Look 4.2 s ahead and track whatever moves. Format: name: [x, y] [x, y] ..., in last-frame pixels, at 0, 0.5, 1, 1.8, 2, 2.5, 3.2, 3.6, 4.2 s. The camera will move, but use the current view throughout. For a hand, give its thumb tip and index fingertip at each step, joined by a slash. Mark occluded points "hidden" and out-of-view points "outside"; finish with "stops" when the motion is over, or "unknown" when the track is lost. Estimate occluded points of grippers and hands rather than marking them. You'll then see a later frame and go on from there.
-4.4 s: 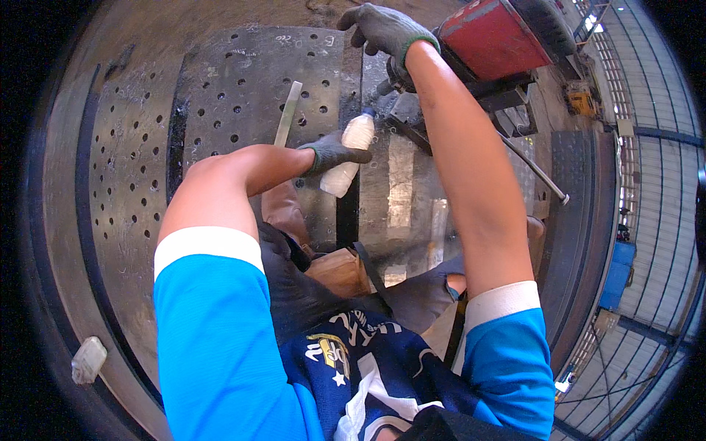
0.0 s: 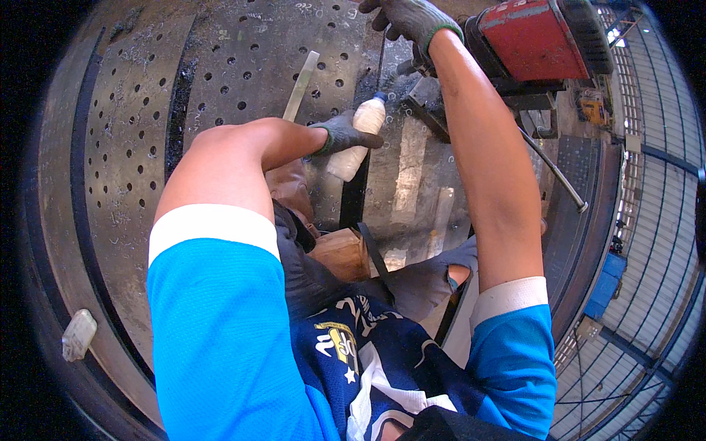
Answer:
white plastic bottle with blue cap: hidden hidden [357, 137] [353, 141] [352, 141] [356, 116] [338, 128] stops
metal drill feed lever: [518, 129] [516, 126] [510, 116] stops
right hand: [380, 11]/[368, 8] [380, 12]/[367, 9] [380, 14]/[366, 9] [381, 25]/[363, 12] [381, 25]/[363, 12] [373, 18]/[361, 9] [372, 19]/[359, 14] [381, 30]/[362, 16] [380, 33]/[360, 18]

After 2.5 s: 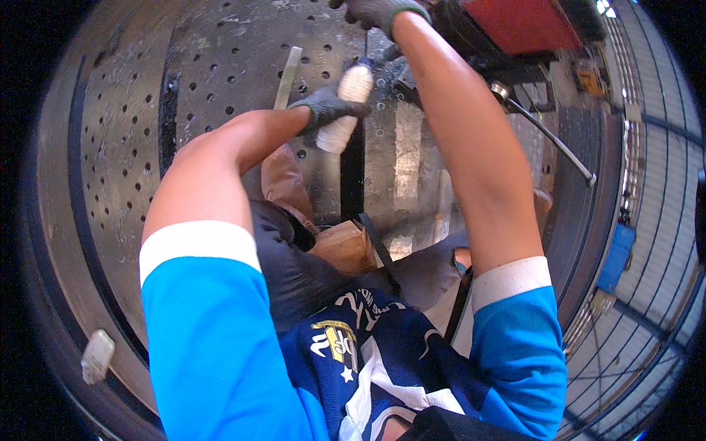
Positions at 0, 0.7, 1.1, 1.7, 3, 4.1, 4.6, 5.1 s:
white plastic bottle with blue cap: [345, 107] [329, 120] [331, 122] [334, 120] [333, 121] [338, 117] [335, 121] [333, 124]
left hand: [364, 114]/[350, 96] [351, 125]/[339, 112] [354, 127]/[336, 115] [353, 125]/[340, 105] [354, 124]/[337, 110] [359, 124]/[351, 100] [356, 125]/[344, 107] [355, 128]/[336, 120]
right hand: [349, 5]/outside [348, 7]/[334, 4] [359, 16]/[338, 6] [357, 20]/[335, 7] [353, 22]/[336, 10] stops

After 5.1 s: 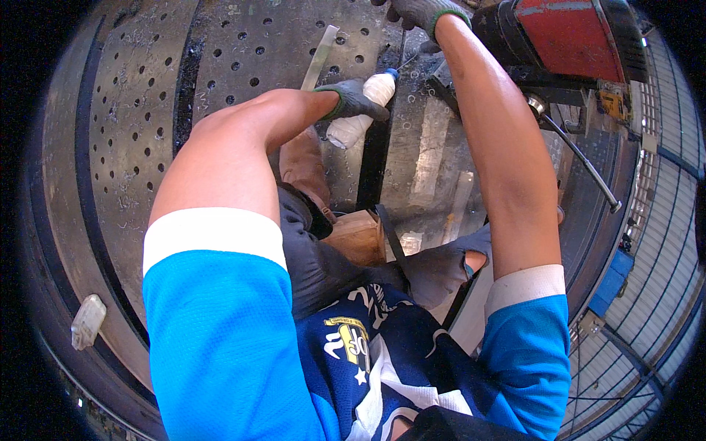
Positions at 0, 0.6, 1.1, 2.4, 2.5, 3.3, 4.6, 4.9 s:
white plastic bottle with blue cap: [362, 110] [368, 103] [369, 108] hidden hidden [365, 121] [376, 115] [379, 115]
metal drill feed lever: [535, 107] [535, 106] [535, 105] [506, 95] [506, 94] [521, 104] [533, 108] [533, 108]
left hand: [385, 118]/[364, 106] [388, 113]/[382, 82] [391, 117]/[382, 92] [379, 119]/[368, 98] [379, 119]/[368, 97] [396, 115]/[387, 87] [409, 110]/[414, 92] [410, 105]/[415, 90]
right hand: [400, 13]/outside [398, 13]/[380, 1] [391, 5]/[380, 0] outside outside [365, 0]/[364, 6] [377, 17]/[378, 13] [377, 10]/[378, 10]

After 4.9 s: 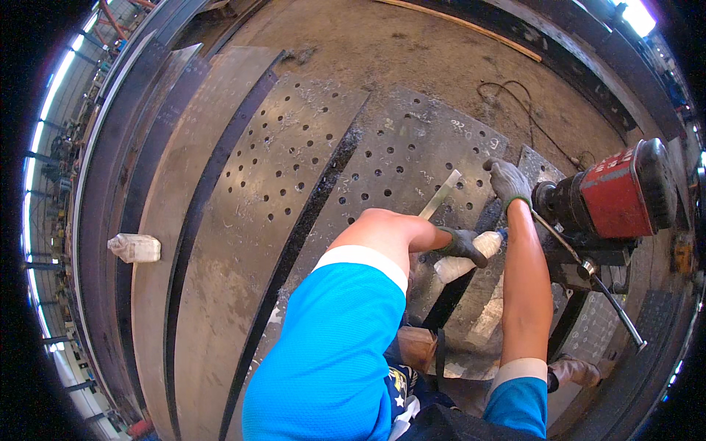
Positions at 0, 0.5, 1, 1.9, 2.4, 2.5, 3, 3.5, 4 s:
white plastic bottle with blue cap: [469, 256] [468, 255] [467, 257] [469, 255] [470, 255] [470, 256] [453, 256] [439, 258] [437, 258]
left hand: [497, 254]/[504, 242] [498, 248]/[504, 241] [497, 245]/[499, 241] [496, 239]/[498, 237] [493, 237]/[495, 235] [492, 238]/[493, 236] [469, 241]/[470, 243] [458, 242]/[458, 248] [459, 244]/[459, 248]
right hand: [490, 168]/[491, 167] [489, 174]/[489, 169] [490, 172]/[488, 169] [491, 172]/[489, 171] [490, 173]/[487, 171] [490, 173]/[488, 171] [480, 173]/[479, 169] [475, 170]/[473, 173] [474, 169]/[473, 172]

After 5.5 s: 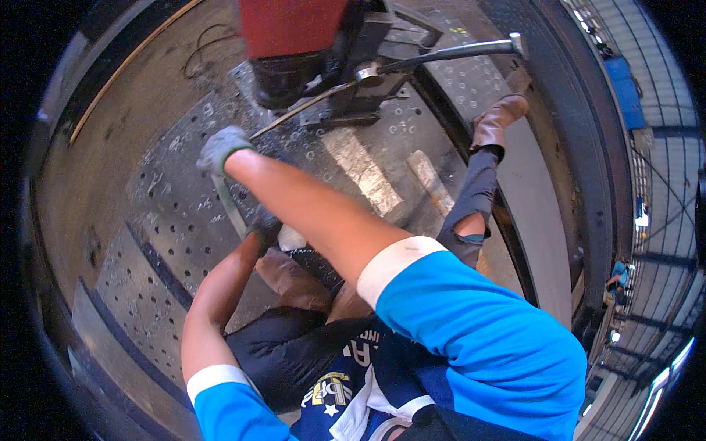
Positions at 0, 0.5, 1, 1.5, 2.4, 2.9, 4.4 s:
white plastic bottle with blue cap: [290, 234] [292, 231] [353, 177] [367, 184] [391, 198] stops
flat metal strip: [229, 205] [229, 205] [229, 205] [229, 205] [227, 202] [272, 159] hidden
metal drill feed lever: [370, 74] [375, 71] [367, 71] [388, 63] [340, 86] [310, 96] [329, 84]
left hand: [283, 196]/[284, 196] [285, 200]/[285, 199] [329, 208]/[328, 205] [344, 191]/[338, 187] [246, 215]/[231, 214] [266, 188]/[256, 175] [240, 216]/[243, 198]
right hand: [203, 164]/[210, 160] [204, 166]/[214, 160] [202, 164]/[207, 160] [213, 154]/[210, 149] [193, 168]/[204, 164] [192, 169]/[202, 163] [198, 164]/[196, 159]

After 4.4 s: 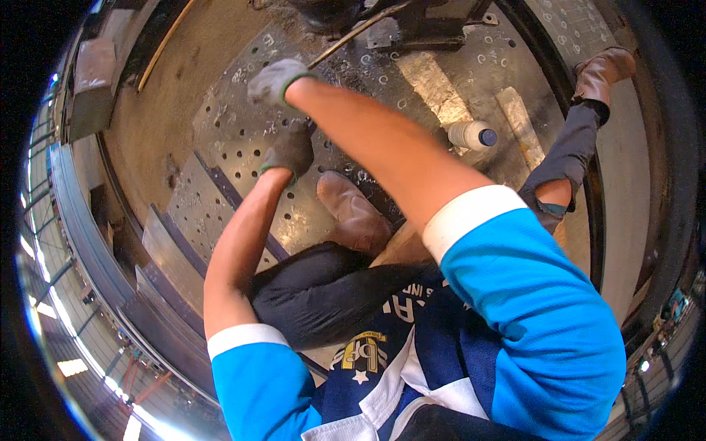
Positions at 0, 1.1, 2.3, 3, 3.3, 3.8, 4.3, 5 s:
white plastic bottle with blue cap: [471, 136] [467, 122] [409, 136] [430, 125] [417, 121] [437, 101] [439, 112] [445, 118]
metal drill feed lever: [406, 4] outside outside outside outside outside outside outside
left hand: [305, 141]/[310, 123] [477, 144]/[462, 101] [302, 74]/[296, 67] [312, 53]/[308, 46] [311, 62]/[309, 54] [306, 77]/[301, 65] [307, 81]/[300, 72] [311, 79]/[300, 73]
right hand: [254, 95]/[254, 90] [477, 119]/[469, 108] [407, 125]/[399, 121] [437, 129]/[429, 109] [427, 128]/[419, 108] [444, 109]/[430, 96] [442, 117]/[431, 104] [441, 117]/[434, 113]

